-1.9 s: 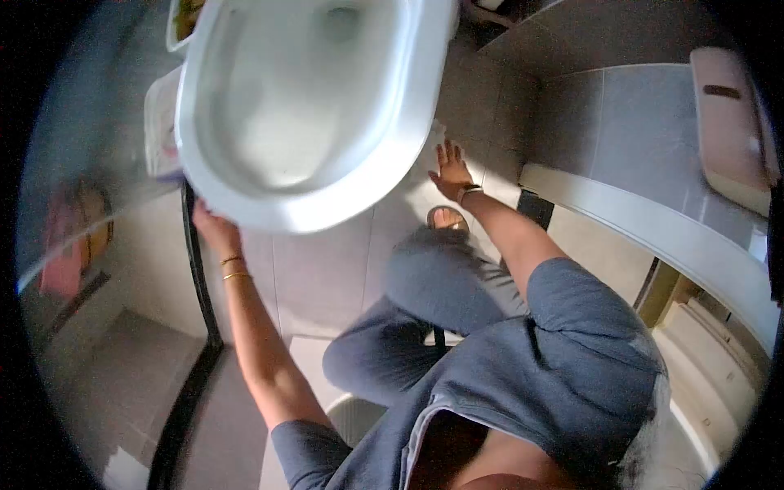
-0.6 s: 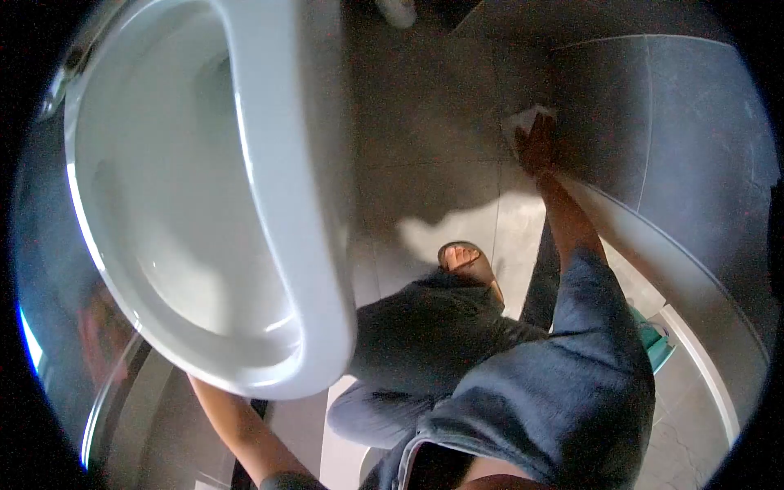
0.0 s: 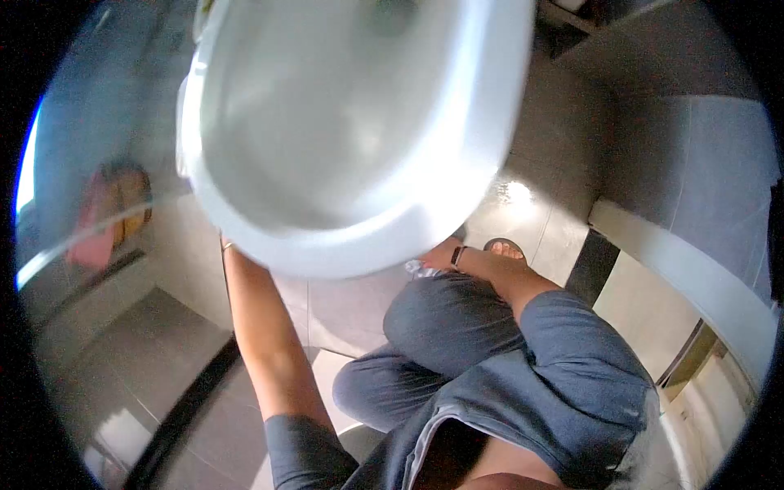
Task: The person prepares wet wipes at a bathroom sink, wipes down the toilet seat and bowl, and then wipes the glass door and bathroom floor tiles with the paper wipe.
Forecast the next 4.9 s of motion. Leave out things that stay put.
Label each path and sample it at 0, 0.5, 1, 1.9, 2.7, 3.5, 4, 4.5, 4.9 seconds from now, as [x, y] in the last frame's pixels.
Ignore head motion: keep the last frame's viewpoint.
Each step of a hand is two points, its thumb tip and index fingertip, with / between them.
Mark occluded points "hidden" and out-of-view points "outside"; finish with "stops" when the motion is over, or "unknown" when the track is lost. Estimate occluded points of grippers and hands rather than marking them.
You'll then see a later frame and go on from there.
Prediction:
white paper wipe: [420, 266] [489, 201] [455, 204] hidden [360, 190] [267, 134] [292, 186] [259, 117] [263, 284]
purple stool with white cartoon top: [183, 129] [272, 264] [311, 286] [419, 272] stops
left hand: [223, 195]/[230, 189] [330, 295]/[340, 301] [279, 304]/[276, 291] [423, 278]/[419, 234] [322, 325]/[307, 323] [308, 297]/[275, 296] [307, 297]/[275, 300] [305, 296]/[277, 297] [304, 301]/[281, 304]
right hand: [425, 265]/[404, 249] [506, 211]/[484, 195] [465, 213]/[447, 200] [562, 166]/[559, 159] [350, 214]/[348, 188] [265, 155]/[265, 141] [299, 204]/[286, 190] [252, 138]/[253, 117] [276, 290]/[263, 291]

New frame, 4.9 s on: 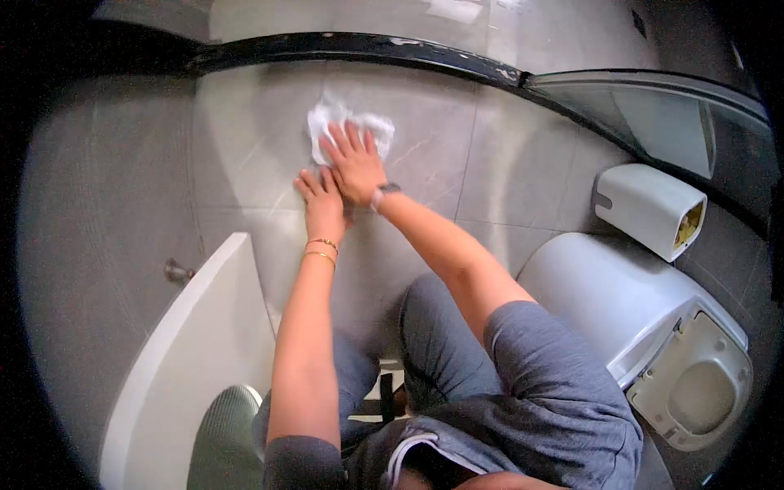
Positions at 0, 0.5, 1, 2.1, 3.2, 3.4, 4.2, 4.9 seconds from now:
white paper wipe: [348, 132] [450, 116] [209, 153] [520, 224] [478, 276] [372, 334] [320, 313] [345, 252]
left hand: [338, 218]/[315, 171] [285, 271]/[269, 252] [283, 272]/[271, 253] [302, 281]/[274, 254] [342, 389]/[344, 384] [328, 412]/[337, 406] [274, 439]/[273, 429] [325, 455]/[310, 435]
right hand: [343, 162]/[333, 132] [417, 113]/[433, 92] [210, 175]/[195, 164] [500, 214]/[521, 206] [453, 290]/[464, 274] [383, 343]/[366, 337] [335, 325]/[316, 318] [329, 261]/[339, 241]

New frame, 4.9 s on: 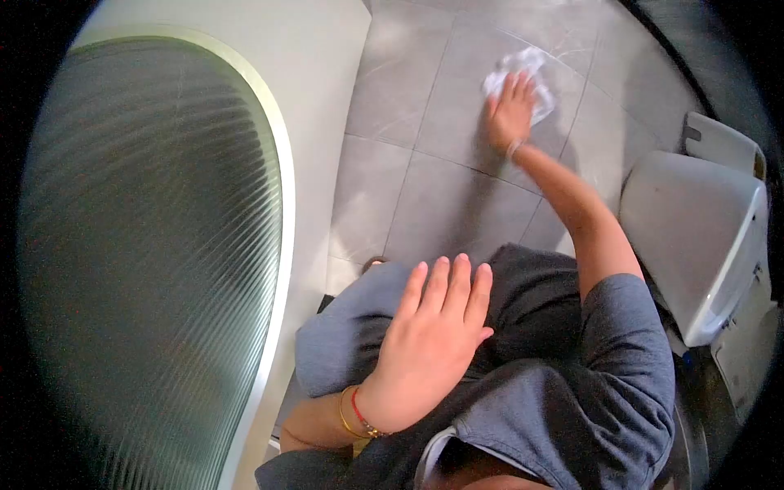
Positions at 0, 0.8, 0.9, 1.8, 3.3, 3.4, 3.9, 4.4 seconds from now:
white paper wipe: [518, 86] [410, 46] [386, 91] [347, 77] [308, 204] [305, 187] [249, 259] [311, 201]
left hand: [484, 328]/[484, 267] [494, 370]/[500, 307] [496, 357]/[498, 290] [497, 352]/[485, 316] [504, 398]/[507, 365] [505, 397]/[508, 365] [501, 382]/[511, 355] [501, 375]/[499, 346]
right hand: [494, 93]/[516, 71] [389, 75]/[394, 44] [366, 125]/[362, 93] [341, 81]/[327, 51] [313, 222]/[289, 231] [315, 207]/[290, 215] [263, 289]/[249, 289] [302, 218]/[293, 218]

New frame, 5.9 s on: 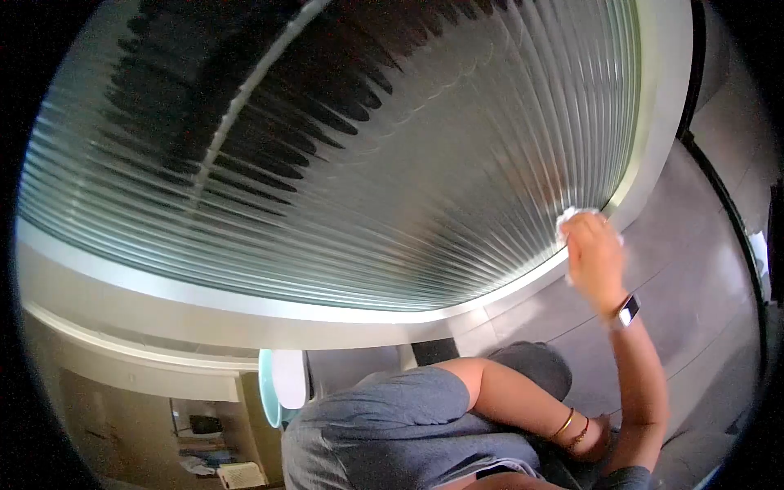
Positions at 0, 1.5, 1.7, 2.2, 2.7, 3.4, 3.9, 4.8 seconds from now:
white paper wipe: [583, 233] [667, 429] [692, 402] [606, 388] [607, 480] [543, 378] [686, 418] outside
right hand: [570, 231]/[566, 223] [661, 414]/[676, 419] [683, 386]/[696, 386] [596, 403]/[603, 386] [627, 462]/[629, 475] [536, 388]/[533, 376] [685, 403]/[696, 402] outside

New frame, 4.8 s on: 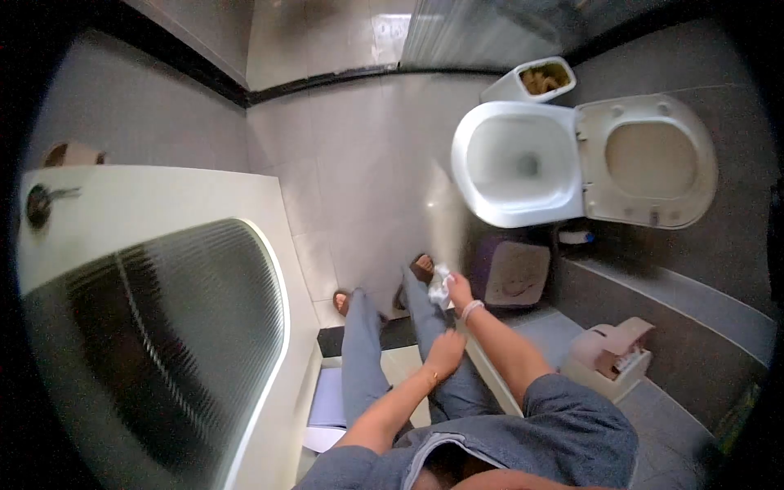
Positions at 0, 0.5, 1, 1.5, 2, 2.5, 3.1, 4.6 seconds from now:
white paper wipe: [441, 287] [451, 369] [453, 419] [447, 392] [445, 300] [443, 254] [407, 297] [442, 322]
left hand: [456, 343]/[457, 340] [392, 443]/[390, 438] [407, 470]/[404, 468] [425, 438]/[424, 435] [416, 395]/[411, 382] [382, 400]/[369, 386] [402, 402]/[392, 384] [408, 440]/[415, 432]
right hand: [445, 275]/[442, 270] [463, 358]/[454, 355] [465, 410]/[457, 404] [457, 384]/[450, 378] [441, 301]/[449, 293] [429, 252]/[438, 243] [406, 303]/[400, 294] [434, 325]/[439, 314]

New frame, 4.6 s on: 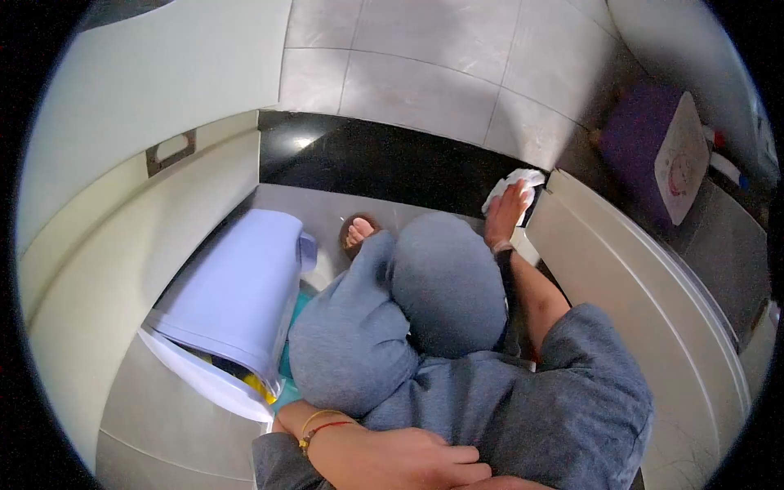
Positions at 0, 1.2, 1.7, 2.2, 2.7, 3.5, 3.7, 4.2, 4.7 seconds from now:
white paper wipe: [513, 194] [386, 153] [518, 202] [450, 189] [429, 161] [398, 314] [496, 399] outside outside
left hand: outside/[462, 486] outside/[448, 476] outside/[488, 479] outside/[494, 461] [514, 434]/[514, 408] [470, 445]/[459, 440] [486, 489]/[477, 479] outside outside
right hand: [496, 192]/[511, 177] [387, 176]/[369, 159] [498, 196]/[523, 185] [449, 207]/[432, 194] [426, 176]/[406, 156] [518, 314]/[467, 284] [559, 409]/[532, 387] outside outside

